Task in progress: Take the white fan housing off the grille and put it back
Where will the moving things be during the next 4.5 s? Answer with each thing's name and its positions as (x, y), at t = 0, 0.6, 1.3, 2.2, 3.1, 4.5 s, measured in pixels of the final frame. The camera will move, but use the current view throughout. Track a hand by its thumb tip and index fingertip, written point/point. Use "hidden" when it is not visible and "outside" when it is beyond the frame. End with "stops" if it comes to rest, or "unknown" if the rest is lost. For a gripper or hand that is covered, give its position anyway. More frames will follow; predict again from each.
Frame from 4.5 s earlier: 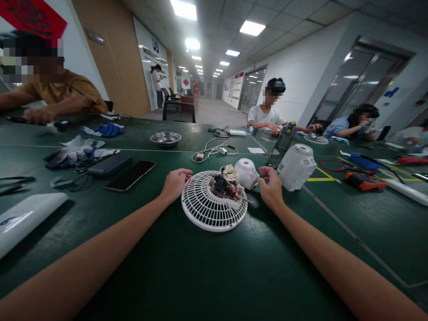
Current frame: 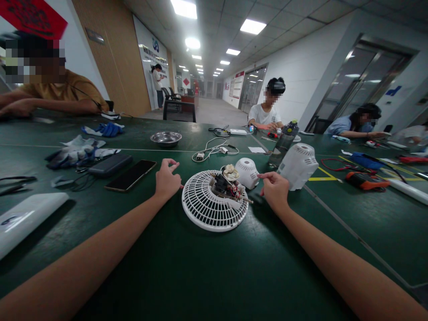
small white dome-shaped fan housing: (247, 172) (247, 172) (247, 172) (247, 172) (231, 172) (228, 181)
left hand: (177, 178)/(177, 164) (178, 176)/(178, 166) (175, 180)/(177, 173) (177, 178)/(178, 176) (180, 177)/(182, 175) (210, 187)/(214, 174)
right hand: (264, 179)/(261, 177) (262, 177)/(262, 178) (266, 183)/(267, 182) (263, 182)/(261, 177) (235, 189)/(251, 162) (235, 197)/(241, 170)

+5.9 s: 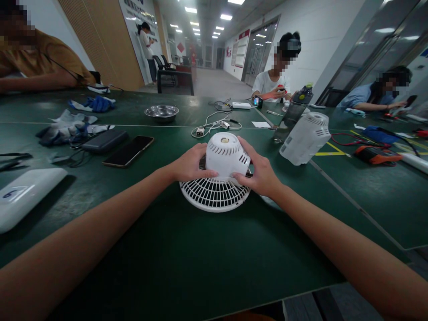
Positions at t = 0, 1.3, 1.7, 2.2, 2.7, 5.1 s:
round white fan grille with motor: (214, 184) (220, 180) (220, 181) (220, 176) (218, 176) (230, 156)
small white dome-shaped fan housing: (227, 156) (229, 159) (228, 159) (226, 161) (226, 159) (272, 141)
left hand: (217, 175)/(221, 151) (224, 184)/(225, 133) (221, 185)/(223, 134) (198, 146)/(199, 138) (198, 148)/(196, 161) (210, 157)/(207, 157)
right hand: (234, 176)/(238, 136) (241, 183)/(237, 144) (240, 184)/(235, 146) (249, 171)/(250, 141) (229, 188)/(226, 162) (263, 152)/(278, 135)

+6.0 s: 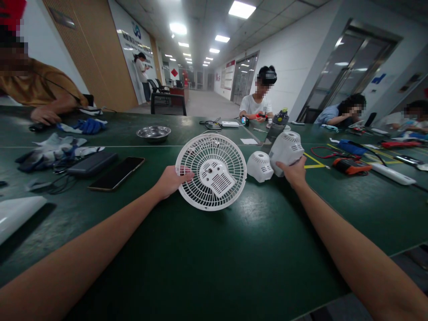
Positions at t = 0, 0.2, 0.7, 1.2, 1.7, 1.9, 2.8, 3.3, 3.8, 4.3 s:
small white dome-shaped fan housing: (259, 167) (259, 167) (259, 167) hidden hidden hidden hidden (290, 135) (245, 164) (238, 165)
large white vented fan body shell: (286, 152) (286, 151) (292, 133) (271, 148) (287, 149) (287, 148) (287, 149) (280, 156) stops
right hand: (277, 163)/(296, 156) (275, 166)/(293, 158) (273, 152)/(299, 143) (264, 160)/(282, 151) (278, 159)/(297, 153) (285, 154)/(304, 148) (290, 151)/(307, 144) (282, 152)/(308, 138) (242, 173)/(249, 164) (244, 177)/(247, 179)

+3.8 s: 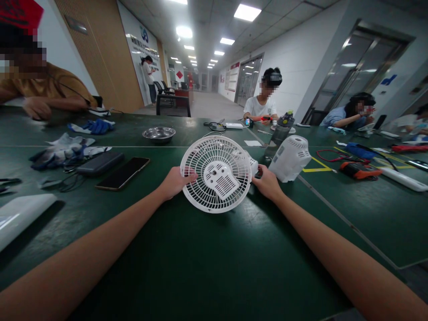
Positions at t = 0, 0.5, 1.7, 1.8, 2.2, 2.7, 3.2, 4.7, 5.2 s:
round white fan grille with motor: (216, 174) (216, 174) (216, 175) (216, 175) (216, 174) (217, 174) (216, 173) (209, 188) (201, 194)
right hand: (246, 175)/(254, 167) (248, 179)/(251, 182) (232, 197)/(234, 199) (231, 199)/(236, 200) (238, 204)/(233, 200) (238, 201)/(233, 202) (232, 196)/(230, 195) (240, 189)/(237, 186) (237, 191)/(232, 189)

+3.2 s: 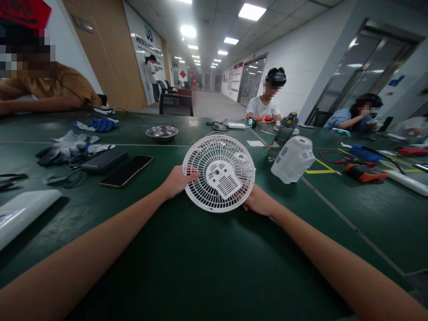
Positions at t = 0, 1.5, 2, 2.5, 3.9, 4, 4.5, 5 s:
round white fan grille with motor: (219, 173) (211, 187) (203, 193) (207, 192) (210, 193) stops
small white dome-shaped fan housing: (244, 166) (244, 166) (244, 166) (244, 166) (246, 163) (245, 160) (222, 173) (227, 173)
right hand: (234, 196)/(232, 195) (242, 189)/(239, 186) (239, 192)/(234, 189) (242, 188)/(236, 187) (259, 162)/(258, 164) (260, 162)/(258, 161) (229, 193)/(236, 164) (235, 190)/(240, 161)

